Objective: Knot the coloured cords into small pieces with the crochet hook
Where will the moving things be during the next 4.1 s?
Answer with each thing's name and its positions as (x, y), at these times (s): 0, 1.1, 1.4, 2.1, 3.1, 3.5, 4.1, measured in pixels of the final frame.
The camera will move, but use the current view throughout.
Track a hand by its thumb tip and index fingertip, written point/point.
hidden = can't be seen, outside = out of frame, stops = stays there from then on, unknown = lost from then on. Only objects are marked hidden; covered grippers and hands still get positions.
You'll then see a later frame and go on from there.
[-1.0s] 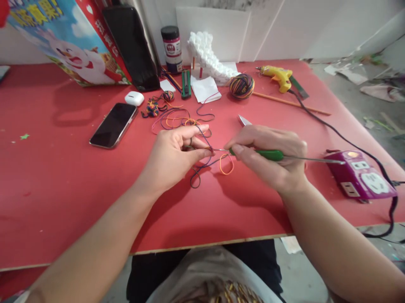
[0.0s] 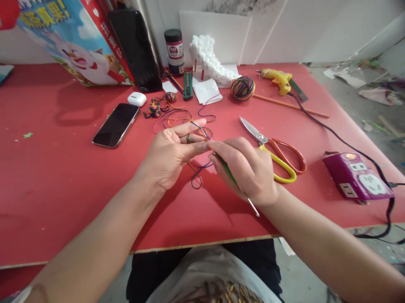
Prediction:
green-handled crochet hook: (229, 174) (264, 140) (255, 137) (253, 138) (245, 158) (247, 156) (253, 152)
multicoloured cord with small knotted piece: (208, 141) (211, 157) (215, 141) (213, 136) (212, 137) (209, 137) (199, 134)
left hand: (226, 144)/(210, 122) (223, 156)/(221, 130) (232, 150)/(220, 119) (224, 136)/(215, 135) (224, 137)/(212, 120) (219, 137)/(208, 115) (212, 137)/(203, 112)
right hand: (213, 158)/(205, 146) (234, 140)/(232, 149) (237, 129)/(229, 134) (230, 129)/(224, 135) (220, 149)/(212, 139) (225, 149)/(213, 137) (230, 145)/(219, 139)

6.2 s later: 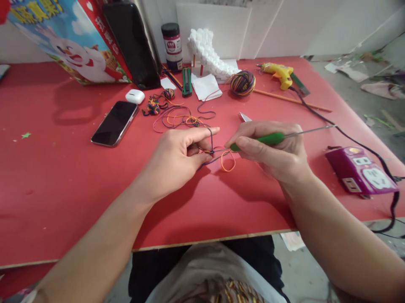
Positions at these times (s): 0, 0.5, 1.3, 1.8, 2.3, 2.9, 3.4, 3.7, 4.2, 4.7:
green-handled crochet hook: (267, 140) (266, 149) (266, 152) (269, 149) (272, 149) (276, 143) (274, 151) (273, 149) (274, 152) (270, 152)
multicoloured cord with small knotted piece: (212, 152) (210, 148) (211, 142) (213, 139) (214, 140) (215, 133) (215, 138) stops
left hand: (216, 157)/(227, 133) (213, 149)/(215, 126) (219, 146)/(215, 120) (220, 138)/(214, 120) (219, 131)/(217, 125) (216, 123)/(219, 131) (214, 124)/(215, 124) (211, 132)/(214, 119) (202, 111)/(214, 120) (219, 131)/(218, 121)
right hand: (233, 139)/(232, 151) (229, 148)/(227, 160) (230, 146)/(221, 156) (233, 147)/(223, 153) (232, 146)/(225, 151) (241, 138)/(230, 141) (233, 149)/(224, 148) (234, 146)/(225, 146) (234, 151)/(224, 142) (229, 150)/(220, 143)

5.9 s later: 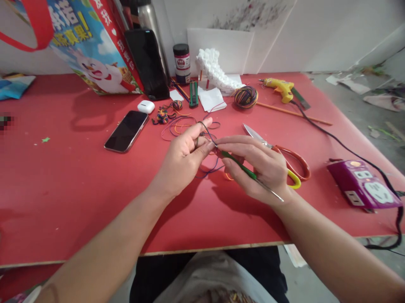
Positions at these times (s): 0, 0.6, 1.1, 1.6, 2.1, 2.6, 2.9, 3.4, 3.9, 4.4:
green-handled crochet hook: (244, 169) (242, 165) (232, 156) (232, 157) (231, 161) (242, 164) (241, 161) (252, 171) (260, 172) (277, 164)
multicoloured cord with small knotted piece: (214, 146) (216, 143) (203, 137) (202, 138) (207, 140) (213, 142) (214, 142) (211, 146) (217, 146) (223, 146)
left hand: (225, 142)/(220, 121) (229, 141)/(221, 120) (211, 138)/(203, 97) (213, 137)/(209, 107) (216, 140)/(206, 103) (224, 144)/(221, 114) (223, 143)/(219, 118) (236, 158)/(228, 132) (227, 157)/(233, 139) (243, 146)/(239, 135)
right hand: (224, 162)/(215, 152) (221, 159)/(220, 141) (196, 178)/(190, 157) (188, 186)/(201, 194) (205, 175)/(214, 138) (223, 158)/(215, 147) (218, 167)/(221, 124) (225, 157)/(208, 143) (224, 159)/(210, 154) (234, 152)/(219, 146)

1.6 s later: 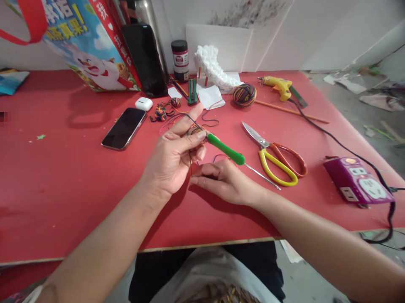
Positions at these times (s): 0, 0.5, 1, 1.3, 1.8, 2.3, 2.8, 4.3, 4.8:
green-handled crochet hook: (230, 153) (229, 157) (240, 160) (239, 157) (250, 167) (258, 168) (274, 160) (246, 156) (237, 163)
multicoloured cord with small knotted piece: (200, 135) (205, 136) (211, 139) (213, 139) (209, 142) (215, 142) (221, 141) (215, 137) (214, 137)
left hand: (211, 133)/(208, 103) (215, 136)/(205, 99) (222, 141)/(219, 110) (222, 140)/(217, 114) (234, 154)/(226, 128) (225, 153)/(231, 135) (241, 142)/(237, 131) (227, 139)/(214, 116) (227, 136)/(212, 119)
right hand: (187, 182)/(199, 190) (203, 172)/(213, 134) (221, 154)/(213, 143) (216, 163)/(219, 120) (224, 154)/(206, 139) (223, 155)/(208, 150) (233, 148)/(217, 142) (226, 152)/(220, 145) (218, 159)/(212, 142)

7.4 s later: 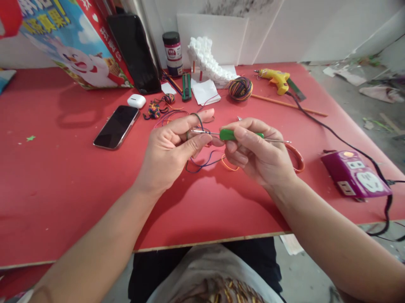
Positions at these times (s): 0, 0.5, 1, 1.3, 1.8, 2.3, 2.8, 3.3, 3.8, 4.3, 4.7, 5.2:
green-handled crochet hook: (248, 136) (245, 134) (246, 136) (244, 136) (241, 134) (241, 131) (246, 133) (237, 127) (253, 152) (240, 157) (238, 158) (239, 153)
multicoloured cord with small knotted piece: (208, 133) (205, 131) (209, 133) (210, 134) (211, 138) (213, 139) (217, 142) (212, 138) (213, 145) (205, 135) stops
left hand: (217, 135)/(213, 111) (203, 118)/(212, 116) (214, 133)/(210, 120) (218, 138)/(212, 117) (214, 138)/(210, 135) (214, 137)/(210, 133) (218, 141)/(219, 138) (217, 138)/(211, 136) (225, 146)/(218, 137) (215, 132)/(204, 109) (221, 134)/(203, 103) (215, 135)/(200, 102)
right hand: (231, 128)/(231, 133) (232, 126)/(230, 132) (231, 128)/(227, 132) (231, 128)/(226, 132) (221, 134)/(222, 130) (208, 142)/(214, 152) (213, 144)/(222, 153) (206, 149)/(213, 150) (224, 148)/(224, 147) (221, 151)/(210, 138) (217, 150)/(209, 137) (220, 146)/(210, 133)

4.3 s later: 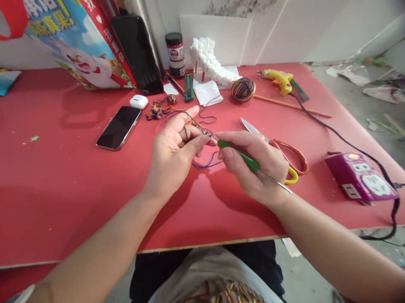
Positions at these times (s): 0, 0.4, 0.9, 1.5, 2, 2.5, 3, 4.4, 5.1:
green-handled crochet hook: (244, 159) (242, 160) (243, 155) (245, 156) (242, 165) (265, 152) (281, 148) (267, 143) (268, 146)
multicoloured cord with small knotted piece: (208, 136) (211, 137) (211, 136) (210, 135) (216, 143) (209, 143) (206, 149) (219, 159) (216, 153)
left hand: (218, 133)/(207, 110) (225, 136)/(206, 104) (219, 137)/(203, 103) (223, 133)/(199, 88) (228, 139)/(213, 106) (217, 143)/(212, 107) (215, 149)/(219, 118) (220, 158)/(230, 128) (215, 153)/(225, 126)
right hand: (225, 153)/(213, 140) (221, 152)/(213, 139) (224, 147)/(214, 135) (225, 156)/(213, 136) (219, 163)/(209, 139) (244, 150)/(228, 138) (260, 146)/(243, 140) (241, 140)/(239, 153) (237, 143)/(233, 150)

